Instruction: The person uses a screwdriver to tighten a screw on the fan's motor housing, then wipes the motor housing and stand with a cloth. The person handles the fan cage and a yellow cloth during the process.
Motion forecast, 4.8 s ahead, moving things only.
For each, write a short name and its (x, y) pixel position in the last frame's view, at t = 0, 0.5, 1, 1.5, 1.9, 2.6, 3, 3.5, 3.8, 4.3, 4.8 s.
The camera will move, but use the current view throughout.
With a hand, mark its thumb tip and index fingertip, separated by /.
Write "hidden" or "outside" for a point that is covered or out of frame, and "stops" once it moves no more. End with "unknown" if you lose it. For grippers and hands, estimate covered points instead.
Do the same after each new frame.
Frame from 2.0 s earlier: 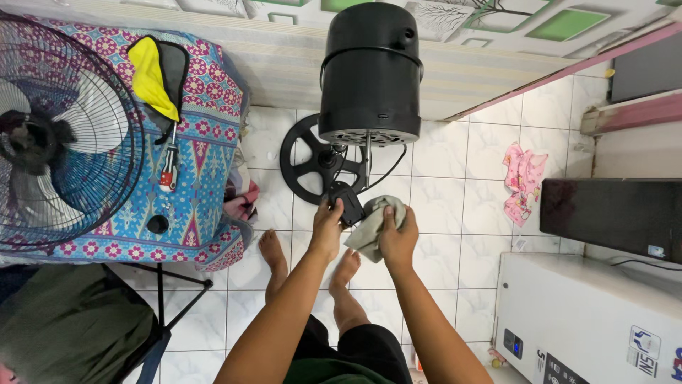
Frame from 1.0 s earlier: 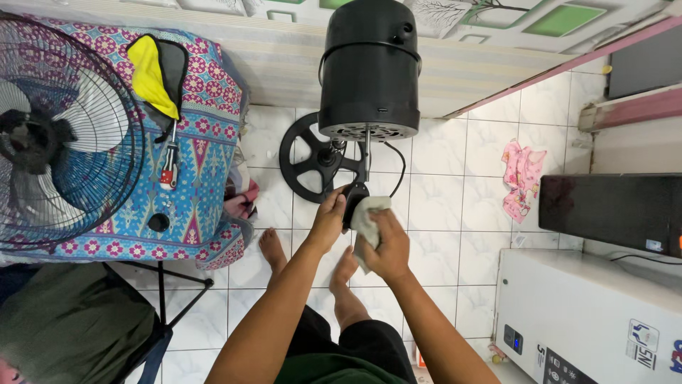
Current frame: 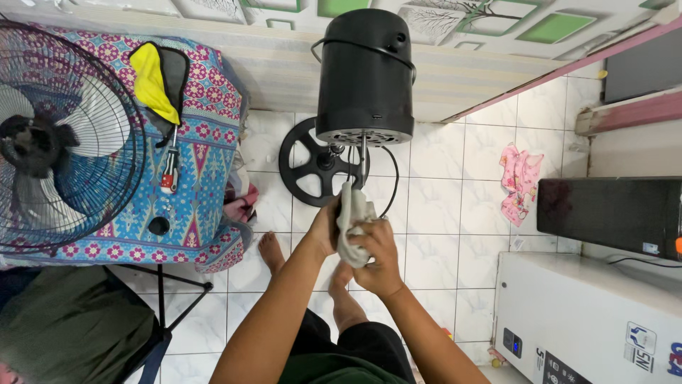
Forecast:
light grey rag: (353, 226) (343, 255) (365, 204) (375, 215) (381, 222) (396, 213) (394, 193) (382, 224) (373, 197) (396, 196) (413, 191)
black fan switch box: (338, 219) (337, 206) (352, 217) (349, 213) (356, 216) (364, 214) (369, 204) (350, 203) (353, 209) (364, 206) (370, 217)
left hand: (340, 189)/(358, 196) (327, 186)/(336, 188) (348, 186)/(365, 195) (344, 192)/(356, 198) (360, 210)/(362, 205) (367, 206)/(368, 203) (359, 182)/(359, 194) (334, 171)/(359, 187) (353, 176)/(377, 184) (344, 175)/(378, 187) (371, 191)/(384, 207)
right hand: (355, 256)/(355, 239) (346, 265)/(350, 245) (361, 211)/(367, 194) (382, 206)/(395, 181) (377, 201)/(376, 194) (397, 200)/(393, 187) (383, 195)/(398, 176) (378, 220)/(378, 212) (368, 221)/(371, 186) (390, 210)/(405, 187) (405, 193)/(424, 176)

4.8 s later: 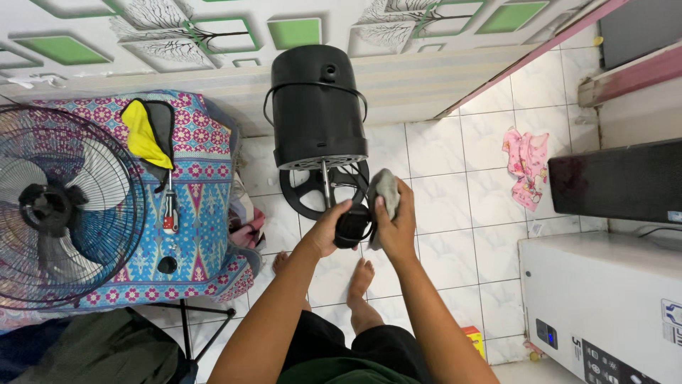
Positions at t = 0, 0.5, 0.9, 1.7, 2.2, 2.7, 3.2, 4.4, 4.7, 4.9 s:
light grey rag: (384, 195) (389, 203) (361, 228) (365, 212) (368, 202) (383, 187) (302, 252) (264, 213) (229, 205) (218, 193)
black fan motor on stand: (318, 108) (318, 108) (318, 108) (318, 108) (318, 110) (318, 115) (305, 113) stops
black fan switch box: (352, 225) (335, 206) (339, 191) hidden hidden hidden hidden hidden hidden hidden
left hand: (348, 199)/(364, 213) (321, 187)/(336, 187) (350, 190)/(328, 177) (359, 199)/(344, 185) (348, 171)/(347, 166) (321, 183)/(326, 180) (288, 227)/(296, 218) (219, 216)/(231, 209) (190, 199)/(194, 198) (171, 180)/(163, 178)
right hand: (376, 198)/(392, 178) (385, 180)/(384, 187) (352, 202)/(355, 207) (341, 175)/(349, 171) (366, 186)/(375, 168) (397, 174)/(393, 164) (298, 245)/(283, 234) (233, 243)/(245, 220) (194, 217)/(201, 192) (181, 198)/(187, 182)

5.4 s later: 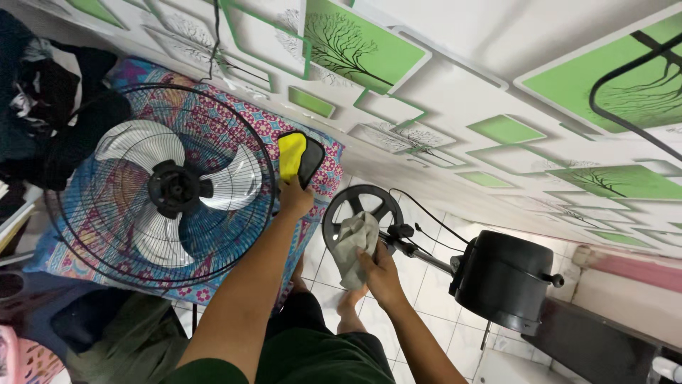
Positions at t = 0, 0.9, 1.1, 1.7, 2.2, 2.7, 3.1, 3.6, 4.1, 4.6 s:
light grey rag: (355, 245) (312, 156) stops
yellow and dark grey cloth: (298, 160) (294, 232) (318, 232) (413, 262) (508, 309) (532, 301) (536, 299) (486, 297) (551, 275) (513, 261)
black fan motor on stand: (504, 281) (504, 281) (504, 281) (504, 281) (504, 281) (515, 267) (524, 276) (512, 277) (542, 291) (529, 301)
left hand: (311, 186)/(295, 172) (295, 238)/(286, 217) (307, 226)/(302, 203) (384, 255)/(394, 242) (503, 287)/(498, 268) (473, 269)/(469, 243) (507, 268)/(501, 244) (537, 273)/(512, 231) (554, 314)/(517, 242) (538, 321)/(550, 268)
right hand: (360, 250)/(361, 235) (320, 160)/(341, 160) (320, 190)/(310, 201) (433, 293)/(439, 261) (578, 343)/(633, 331) (503, 323)/(527, 296) (508, 314)/(527, 291) (497, 308)/(483, 298) (587, 301)/(570, 265) (538, 256)/(514, 242)

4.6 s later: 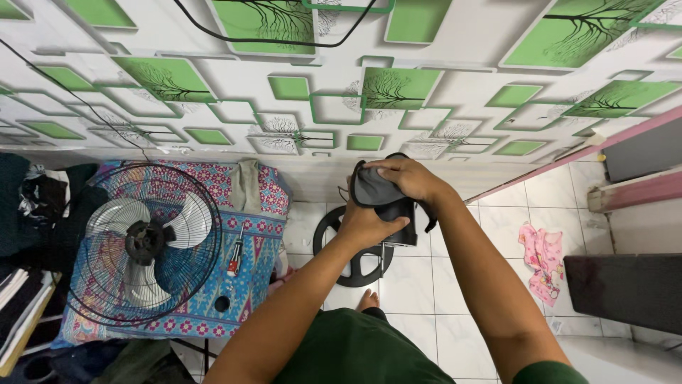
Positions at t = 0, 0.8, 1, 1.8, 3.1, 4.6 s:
yellow and dark grey cloth: (378, 186) (423, 187) (430, 192) (315, 245) (365, 196) (376, 172)
black fan motor on stand: (388, 208) (383, 198) (378, 197) (362, 192) (384, 190) (382, 189)
left hand: (406, 223)/(383, 173) (400, 202)/(344, 167) (394, 197)/(371, 173) (312, 202)/(326, 196) (369, 166)/(378, 173) (373, 152)/(379, 162)
right hand: (381, 170)/(369, 170) (438, 192)/(422, 201) (447, 199)/(434, 187) (359, 244)/(356, 239) (388, 187)/(413, 167) (379, 191)/(405, 167)

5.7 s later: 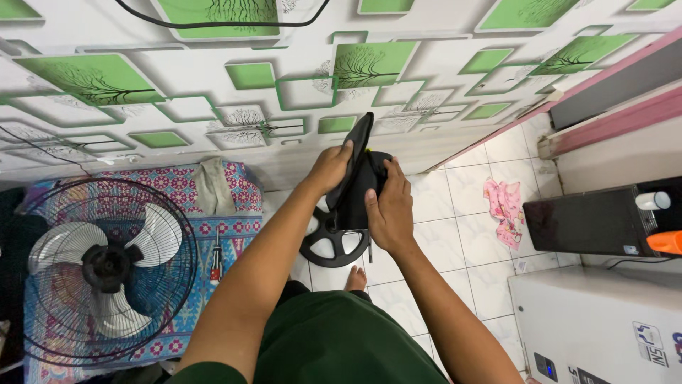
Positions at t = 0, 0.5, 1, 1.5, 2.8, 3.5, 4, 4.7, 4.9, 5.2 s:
yellow and dark grey cloth: (353, 158) (366, 150) (330, 211) (343, 206) (404, 226) (362, 226) (421, 210) (391, 191) (413, 198) (398, 210)
black fan motor on stand: (364, 192) (365, 192) (360, 193) (371, 188) (384, 183) (389, 185) (380, 181) (372, 179) (372, 181) (380, 182)
left hand: (350, 147)/(348, 155) (362, 135)/(356, 153) (327, 218)/(332, 231) (315, 201)/(340, 204) (394, 187)/(378, 144) (394, 184)/(381, 140) (386, 168)/(376, 139) (377, 157)/(374, 141) (383, 161)/(374, 140) (391, 172)/(376, 139)
right hand: (370, 189)/(388, 160) (371, 185)/(389, 160) (372, 186)/(384, 160) (389, 184)/(400, 155) (394, 233)/(390, 225) (364, 225)/(348, 224) (411, 219)/(409, 211) (376, 222)/(374, 204) (398, 213)/(408, 189) (397, 217)/(386, 206)

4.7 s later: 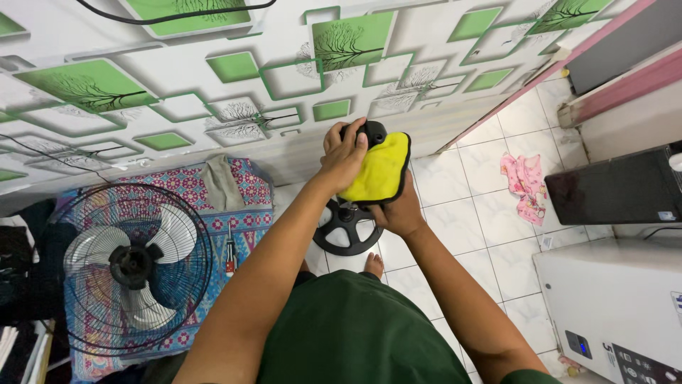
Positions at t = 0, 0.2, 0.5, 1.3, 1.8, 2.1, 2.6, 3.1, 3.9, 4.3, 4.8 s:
yellow and dark grey cloth: (380, 169) (405, 175) (396, 190) (357, 215) (376, 222) (387, 197) (335, 242) (358, 191) (359, 197) (360, 194) (335, 210)
black fan motor on stand: (362, 158) (362, 160) (370, 161) (372, 162) (367, 158) (349, 162) (349, 162) (355, 166) stops
left hand: (365, 135)/(364, 120) (372, 139)/(362, 119) (381, 150)/(364, 118) (384, 154)/(366, 121) (354, 145)/(348, 118) (365, 250)/(355, 184) (336, 226)/(350, 218) (361, 174)/(327, 169) (359, 174)/(318, 160) (356, 178)/(350, 198) (323, 186)/(331, 193)
right hand: (367, 201)/(363, 182) (390, 191)/(400, 166) (395, 197)/(384, 187) (356, 211)/(347, 207) (364, 237)/(367, 218) (365, 205)/(375, 190) (361, 220)/(356, 186) (364, 173)/(370, 162) (371, 172)/(369, 155) (371, 179)/(371, 160) (369, 180)/(371, 161)

